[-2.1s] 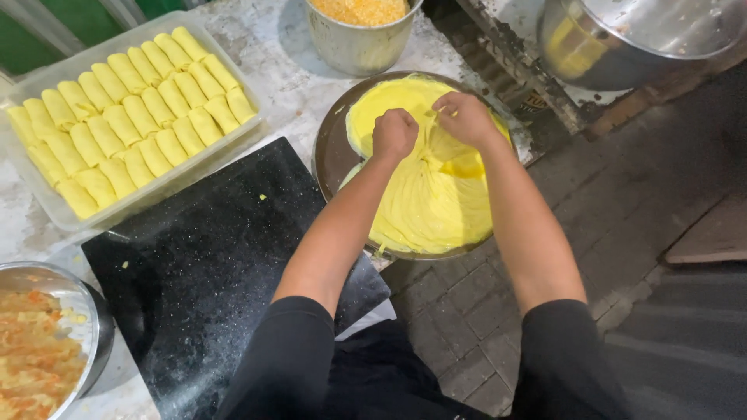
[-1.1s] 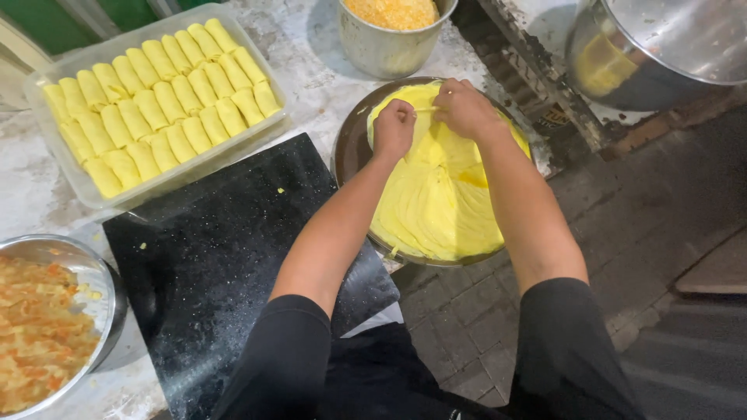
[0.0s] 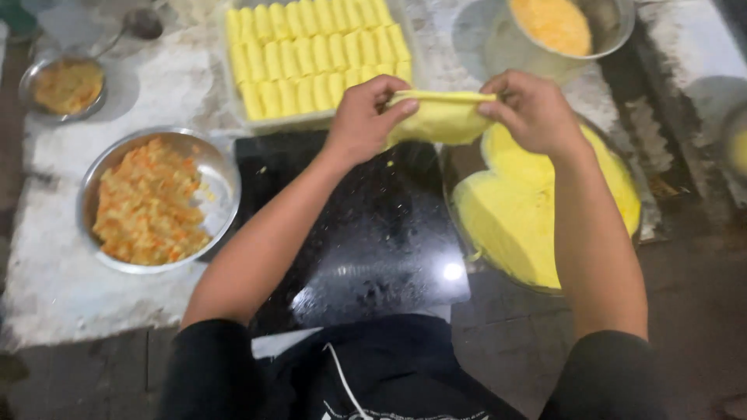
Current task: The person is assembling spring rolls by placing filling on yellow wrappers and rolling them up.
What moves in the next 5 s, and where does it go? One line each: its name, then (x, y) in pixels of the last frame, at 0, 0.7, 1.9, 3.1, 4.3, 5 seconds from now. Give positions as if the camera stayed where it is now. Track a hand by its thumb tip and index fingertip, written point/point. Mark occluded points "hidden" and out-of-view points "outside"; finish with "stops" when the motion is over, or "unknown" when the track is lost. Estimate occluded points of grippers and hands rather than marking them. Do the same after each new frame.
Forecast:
yellow wrapper (spring roll): (441, 117) (336, 232) (342, 238) stops
portion of vegetable filling: hidden hidden (158, 220) (197, 206) (314, 253) (326, 266)
left hand: (414, 103)/(414, 96) (313, 293)/(314, 283) (141, 272)/(134, 272) (158, 257)/(148, 250) (288, 262)/(292, 255) (328, 277)/(323, 249)
right hand: (481, 105)/(487, 97) (374, 254)/(375, 258) (167, 229)/(147, 233) (196, 203)/(183, 203) (330, 248)/(309, 243) (331, 276)/(324, 258)

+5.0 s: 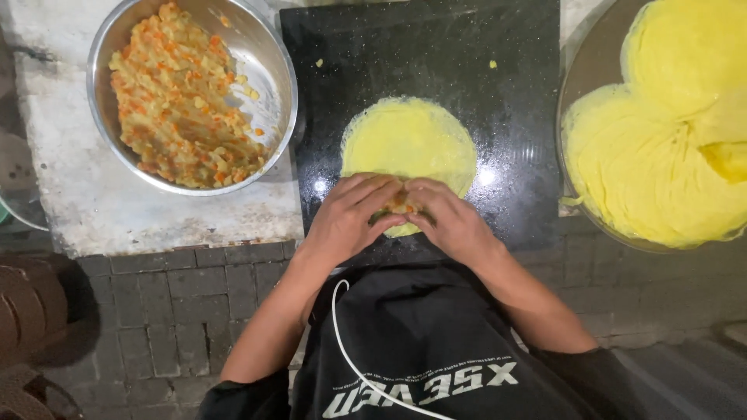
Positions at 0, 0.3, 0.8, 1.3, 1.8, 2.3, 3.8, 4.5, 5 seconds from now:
yellow wrapper (spring roll): (409, 157) (409, 157) (409, 157) (409, 157) (408, 164) (409, 154) (409, 148) (404, 147) (403, 138)
portion of vegetable filling: (400, 203) (411, 205) (421, 201) (410, 201) (403, 200) (403, 198) hidden hidden hidden
left hand: (406, 220)/(403, 187) (406, 214)/(405, 201) (417, 211)/(416, 205) (398, 210)/(396, 198) (394, 238)/(387, 231) (409, 221)/(403, 218) (363, 203)/(359, 196) (392, 219)/(398, 199) (384, 160)/(369, 119)
right hand: (405, 214)/(400, 194) (417, 214)/(420, 197) (428, 210)/(428, 195) (431, 208)/(428, 195) (423, 226)/(424, 219) (419, 219)/(422, 215) (457, 193)/(455, 184) (409, 205)/(402, 188) (436, 162)/(456, 131)

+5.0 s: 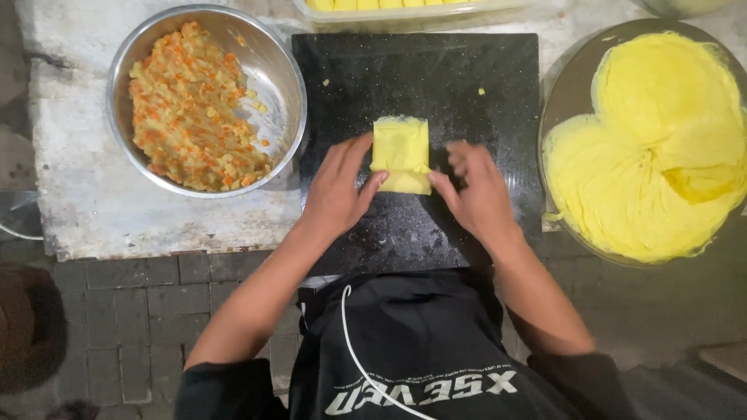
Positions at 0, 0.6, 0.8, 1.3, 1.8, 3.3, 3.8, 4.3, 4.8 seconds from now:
yellow wrapper (spring roll): (400, 157) (401, 157) (399, 155) (403, 145) (406, 137) (402, 158) (405, 169) (408, 155) outside
left hand: (385, 173)/(373, 135) (389, 184)/(387, 173) (396, 191)/(395, 166) (390, 146)/(388, 143) (389, 148)/(387, 127) (416, 204)/(399, 106) (414, 202)/(409, 128) (413, 214)/(376, 113) (371, 166)/(356, 132)
right hand: (432, 177)/(451, 150) (414, 191)/(418, 175) (417, 172)/(423, 167) (417, 166)/(415, 151) (414, 152)/(420, 128) (386, 153)/(381, 134) (387, 168)/(392, 153) (388, 164)/(385, 140) outside

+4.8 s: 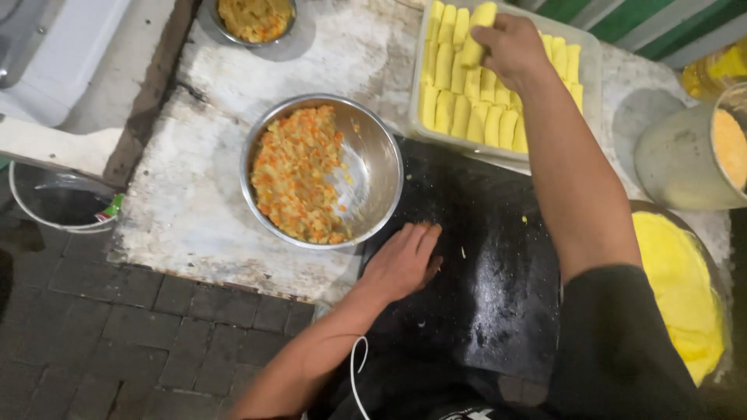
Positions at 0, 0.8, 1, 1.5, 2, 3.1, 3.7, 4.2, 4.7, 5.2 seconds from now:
yellow wrapper (spring roll): (479, 33) (438, 8) (437, 11) (436, 19) (440, 28) stops
left hand: (441, 256)/(437, 226) (437, 255)/(439, 228) (435, 253)/(437, 230) (433, 253)/(437, 232) (438, 253)/(439, 234) (447, 264)/(453, 251) (460, 263)/(460, 249) (453, 265)/(455, 252) (461, 265)/(462, 256) (465, 266)/(464, 255)
right hand: (472, 27)/(473, 35) (425, 16)/outside (425, 20)/outside (445, 31)/(434, 6) (462, 57)/(457, 39) (701, 306)/(688, 300) (696, 299)/(688, 287) (692, 289)/(691, 291) (704, 290)/(699, 287) (694, 287)/(692, 292)

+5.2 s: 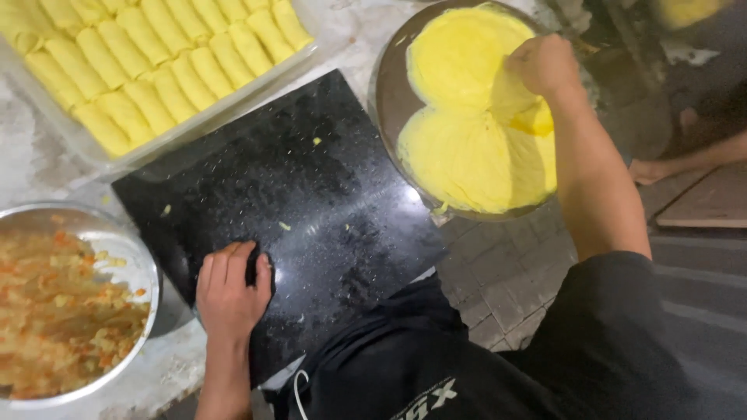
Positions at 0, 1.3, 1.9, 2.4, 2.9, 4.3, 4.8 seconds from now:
torn folded yellow wrapper: (523, 105) (544, 108) (537, 70) (416, 92) (398, 88) stops
left hand: (261, 255)/(253, 244) (266, 259)/(256, 248) (266, 257)/(256, 247) (263, 257)/(256, 247) (250, 265)/(245, 258) unknown
right hand: (509, 60)/(513, 64) (552, 124)/(552, 119) (568, 39)/(568, 45) (442, 58)/(438, 55) (464, 109)/(457, 103) unknown

